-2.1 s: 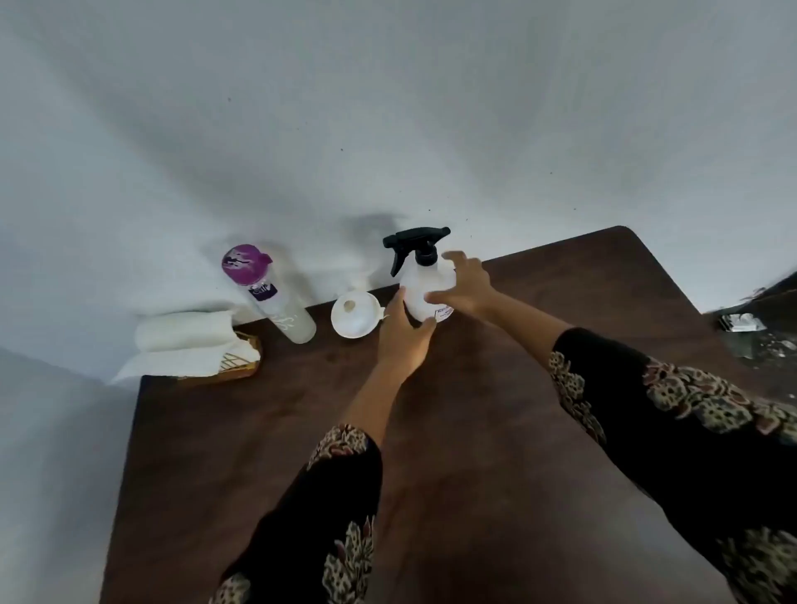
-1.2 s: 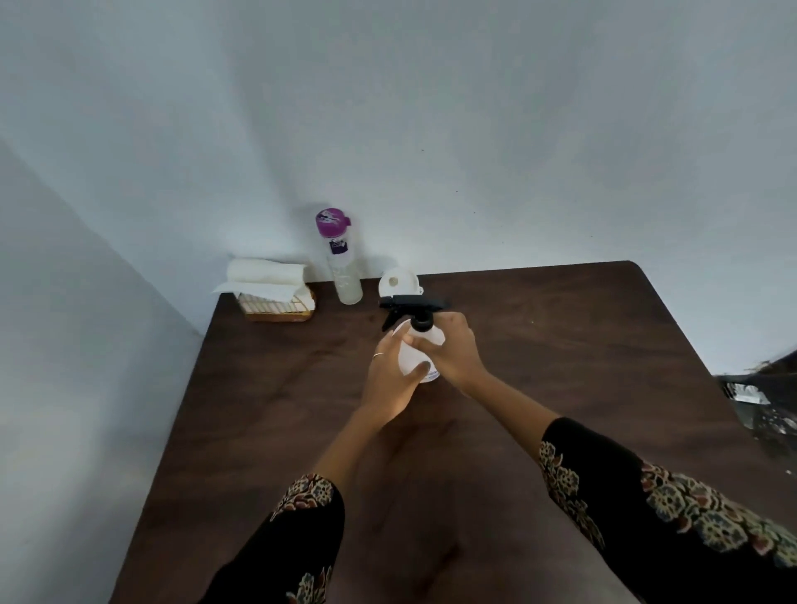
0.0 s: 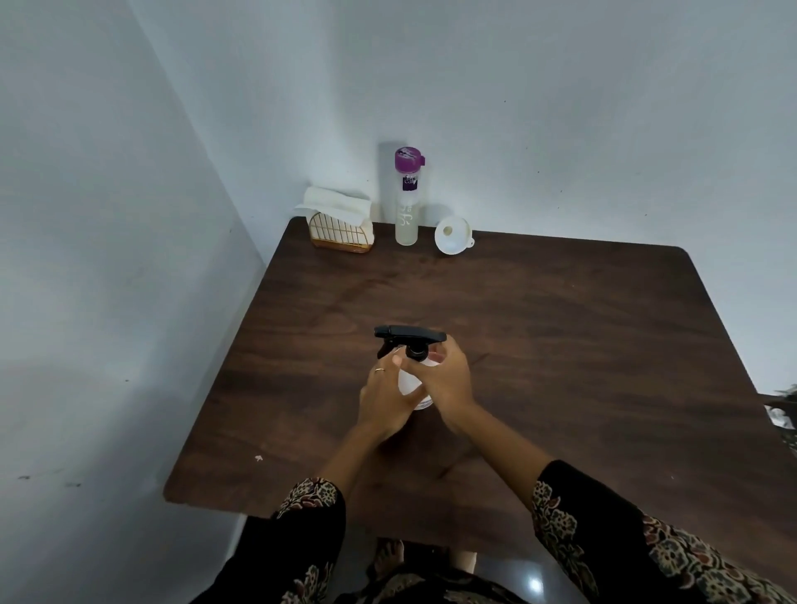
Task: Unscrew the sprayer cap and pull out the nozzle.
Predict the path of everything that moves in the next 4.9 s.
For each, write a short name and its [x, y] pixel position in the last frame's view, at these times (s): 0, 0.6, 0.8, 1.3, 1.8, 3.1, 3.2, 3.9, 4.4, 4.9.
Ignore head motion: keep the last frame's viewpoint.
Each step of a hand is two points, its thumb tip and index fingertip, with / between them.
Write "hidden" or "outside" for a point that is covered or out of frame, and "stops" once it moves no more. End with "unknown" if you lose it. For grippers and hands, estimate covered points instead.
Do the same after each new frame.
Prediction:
black trigger sprayer with tube: [411, 338] [409, 345] [415, 348] [416, 348] [416, 347] [444, 240] [450, 232] [466, 156] [471, 305] [471, 352]
left hand: [430, 379]/[406, 346] [429, 378]/[416, 355] [434, 376]/[420, 347] [434, 376]/[429, 348] [436, 376]/[428, 343] [435, 375]/[411, 345] stops
right hand: [397, 355]/[419, 339] [403, 357]/[417, 332] [410, 353]/[417, 341] [416, 357]/[410, 335] [418, 363]/[407, 339] [436, 269]/[457, 233] [439, 260]/[462, 225] [459, 191]/[480, 167] [466, 318]/[483, 319] [470, 365]/[487, 363]

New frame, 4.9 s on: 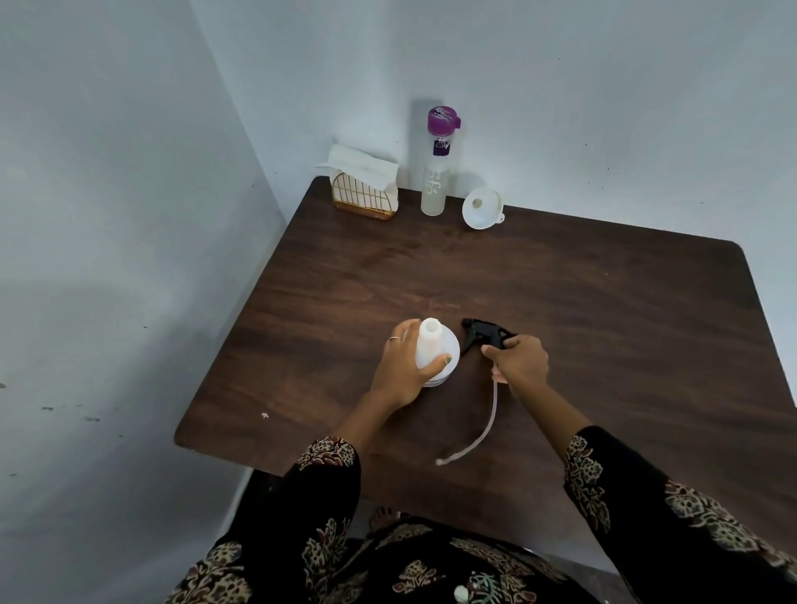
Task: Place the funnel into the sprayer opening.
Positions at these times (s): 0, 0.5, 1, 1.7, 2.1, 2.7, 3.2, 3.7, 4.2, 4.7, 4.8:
white plastic funnel: [482, 208] [482, 208] [482, 208] [482, 206] [486, 212] [451, 271] [442, 289] [439, 293] [433, 295] [430, 308] [430, 308]
left hand: [446, 355]/[424, 320] [438, 362]/[417, 320] [422, 259]/[416, 237] [487, 232]/[458, 204] [480, 232]/[464, 213] [409, 272]/[436, 284] [436, 337]/[429, 317] [433, 322]/[425, 315] [432, 324]/[421, 320] [425, 331]/[415, 324] [428, 334]/[416, 328]
right hand: [483, 347]/[502, 346] [518, 327]/[516, 342] [541, 282]/[547, 268] [495, 227]/[492, 182] [500, 213]/[499, 183] [482, 250]/[462, 234] [477, 264]/[454, 251] [471, 271]/[453, 255] [465, 272]/[450, 254] [461, 288]/[448, 269] [458, 290]/[447, 272]

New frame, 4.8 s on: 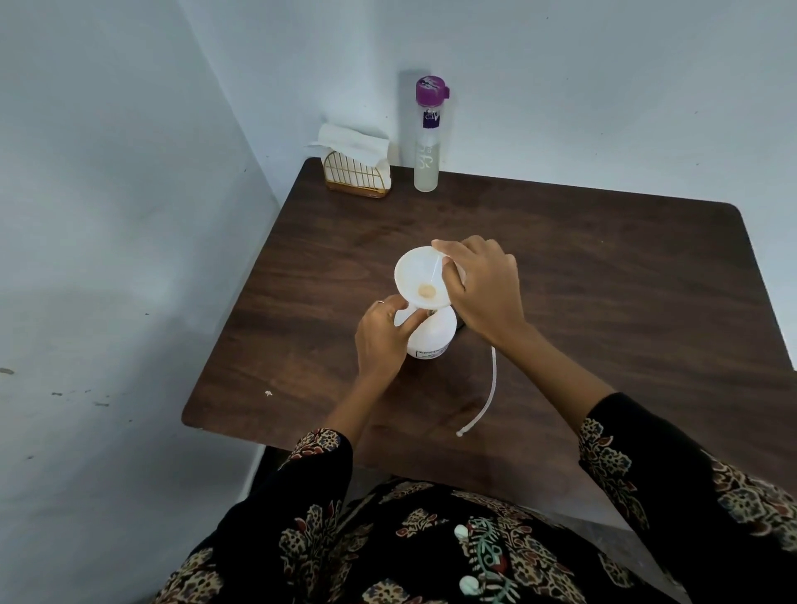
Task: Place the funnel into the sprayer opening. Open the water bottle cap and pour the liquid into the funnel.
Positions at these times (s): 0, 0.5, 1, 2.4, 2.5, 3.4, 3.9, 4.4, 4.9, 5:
clear water bottle with purple label: [427, 149] [427, 149] [427, 149] [439, 186] [440, 192] [438, 208] stops
purple bottle cap: [431, 91] [431, 91] [431, 91] [451, 113] [451, 117] [446, 145] stops
left hand: [425, 306]/[413, 301] [416, 343]/[388, 299] [402, 214]/[393, 189] [458, 187]/[438, 142] [459, 192]/[439, 144] [456, 217]/[434, 166] [450, 222]/[430, 166] [456, 221]/[436, 162] [452, 223]/[432, 167] [454, 223]/[433, 172]
right hand: [451, 258]/[441, 241] [488, 231]/[493, 209] [489, 163]/[495, 130] [424, 117]/[464, 112] [425, 123]/[462, 118] [434, 158]/[435, 148] [424, 172]/[415, 143] [402, 163]/[438, 141] [411, 160]/[452, 143] [427, 165]/[440, 140]

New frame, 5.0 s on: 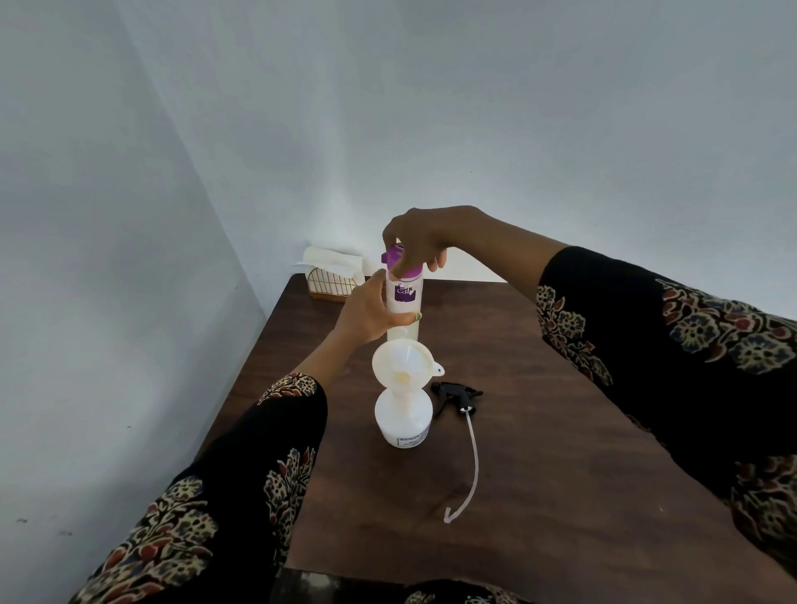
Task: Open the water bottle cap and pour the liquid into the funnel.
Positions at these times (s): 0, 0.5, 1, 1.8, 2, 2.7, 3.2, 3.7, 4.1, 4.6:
clear water bottle with purple label: [403, 309] [408, 305] [393, 298] [397, 297] [398, 298] [406, 287] [423, 285] [430, 313] [450, 319] [452, 313]
purple bottle cap: [401, 262] [411, 245] [472, 304] [500, 442] stops
left hand: [418, 317]/[398, 279] [422, 318]/[403, 282] [408, 312]/[389, 280] [413, 316]/[392, 285] [415, 317]/[393, 285] [420, 297]/[402, 267] [417, 308]/[396, 277] [385, 345]/[390, 347] stops
right hand: [391, 274]/[400, 256] [406, 261]/[395, 236] [460, 309]/[486, 309] [483, 447]/[512, 426] [508, 406]/[520, 408] [388, 287]/[400, 266] [400, 289]/[418, 269] [423, 334]/[428, 300] [446, 338]/[439, 302] [452, 332]/[438, 301]

